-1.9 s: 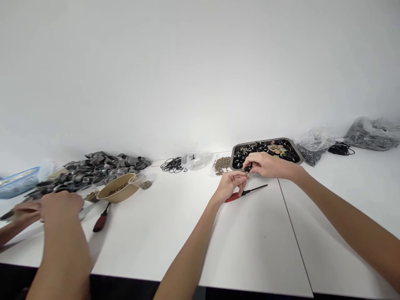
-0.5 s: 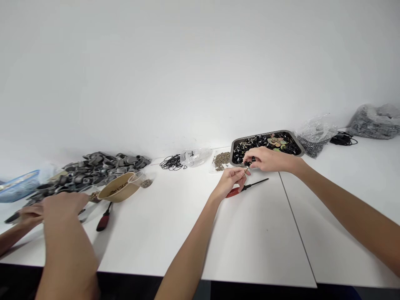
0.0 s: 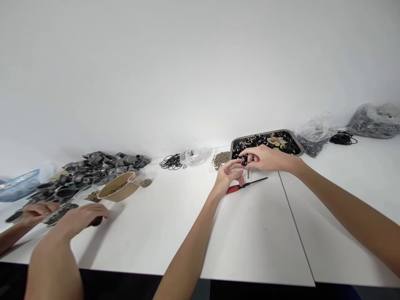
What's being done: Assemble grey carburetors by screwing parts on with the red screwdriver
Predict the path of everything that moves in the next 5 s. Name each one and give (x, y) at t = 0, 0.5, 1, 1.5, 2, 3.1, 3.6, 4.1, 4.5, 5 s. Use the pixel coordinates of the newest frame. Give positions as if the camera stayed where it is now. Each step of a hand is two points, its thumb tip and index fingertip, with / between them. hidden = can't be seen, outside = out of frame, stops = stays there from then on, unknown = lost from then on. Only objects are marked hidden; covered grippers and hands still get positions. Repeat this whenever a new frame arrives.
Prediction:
black lever with brass shaft: (246, 162) (244, 169) (241, 167) (242, 171) (243, 173) (239, 176) stops
left hand: (246, 170)/(243, 162) (250, 173)/(244, 168) (246, 168)/(237, 167) (246, 172)/(241, 170) (247, 174)/(243, 172) (243, 175)/(237, 179) (238, 171)/(235, 174) (235, 172)/(234, 171) (237, 174)/(236, 171) (237, 174)/(236, 174)
right hand: (248, 165)/(239, 158) (242, 166)/(241, 160) (280, 174)/(278, 177) (278, 183)/(276, 188) (277, 185)/(275, 190) stops

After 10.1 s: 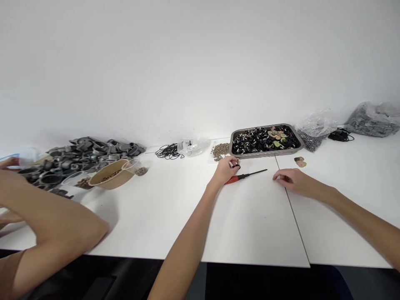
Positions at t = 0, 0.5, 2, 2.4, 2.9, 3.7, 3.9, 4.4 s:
black lever with brass shaft: (236, 165) (234, 165) (237, 165) (237, 167) (238, 167) (238, 164) (247, 166) (267, 180)
left hand: (238, 167)/(238, 163) (238, 167)/(239, 163) (240, 167)/(238, 168) (239, 163)/(238, 164) (239, 165)/(237, 169) (241, 159)/(238, 164) (249, 160)/(247, 165) (267, 174)/(264, 179)
right hand: (277, 180)/(276, 183) (277, 180)/(276, 183) (276, 180)/(276, 184) (277, 180)/(276, 183) (277, 180)/(276, 183) (276, 179)/(275, 183) (276, 176)/(272, 175) (272, 183)/(268, 176)

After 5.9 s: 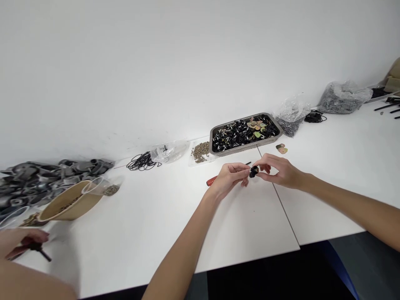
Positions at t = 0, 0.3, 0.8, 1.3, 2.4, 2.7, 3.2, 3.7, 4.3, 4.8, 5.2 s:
black lever with brass shaft: (253, 172) (254, 173) (255, 174) (254, 176) (221, 164) stops
grey carburetor: hidden hidden hidden hidden (121, 173) (121, 173) (127, 169) (143, 173) (278, 197) (266, 196) (265, 195)
left hand: (253, 171)/(252, 171) (253, 171)/(252, 173) (251, 174)/(251, 177) (246, 168)/(246, 169) (227, 166)/(227, 164) (212, 155)/(215, 155) (149, 158)/(136, 155) (151, 161)/(145, 164) (279, 214)/(280, 184) (258, 206)/(272, 178) (224, 160)/(222, 157)
right hand: (259, 174)/(253, 168) (259, 175)/(252, 170) (259, 176)/(254, 172) (259, 176)/(256, 173) (259, 169)/(257, 169) (258, 166)/(257, 167) stops

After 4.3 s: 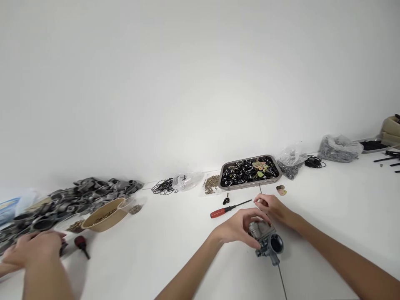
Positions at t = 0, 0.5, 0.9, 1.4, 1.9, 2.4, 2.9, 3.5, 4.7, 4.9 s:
black lever with brass shaft: (226, 200) (226, 200) (225, 200) (228, 214) (233, 252) (236, 250) (237, 245) (251, 240) (249, 238) (249, 238)
left hand: (263, 255)/(269, 225) (246, 244)/(263, 218) (227, 195)/(227, 192) (230, 219)/(232, 216) (229, 256)/(239, 261) (228, 251)/(233, 240) (231, 241)/(221, 244) (247, 238)/(240, 243) (247, 238)/(247, 241) (246, 240)/(245, 238)
right hand: (257, 202)/(256, 206) (255, 203)/(256, 208) (254, 203)/(255, 207) (250, 206)/(250, 208) (246, 217)/(240, 223) (245, 216)/(241, 223) (246, 212)/(242, 223) stops

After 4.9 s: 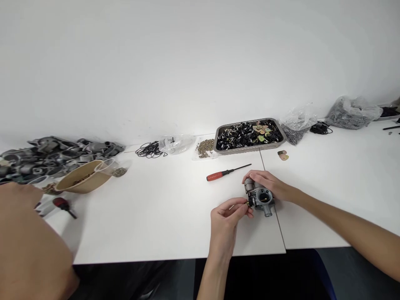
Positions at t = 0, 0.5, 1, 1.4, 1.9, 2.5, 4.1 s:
red-handled screwdriver: (225, 172) (225, 172) (225, 172) (225, 172) (225, 172) (225, 173) (183, 153)
left hand: (249, 203)/(247, 200) (246, 203)/(244, 200) (251, 201)/(250, 199) (251, 200)/(253, 203) (250, 202)/(252, 200) (226, 179)/(224, 175) (175, 145)/(177, 151)

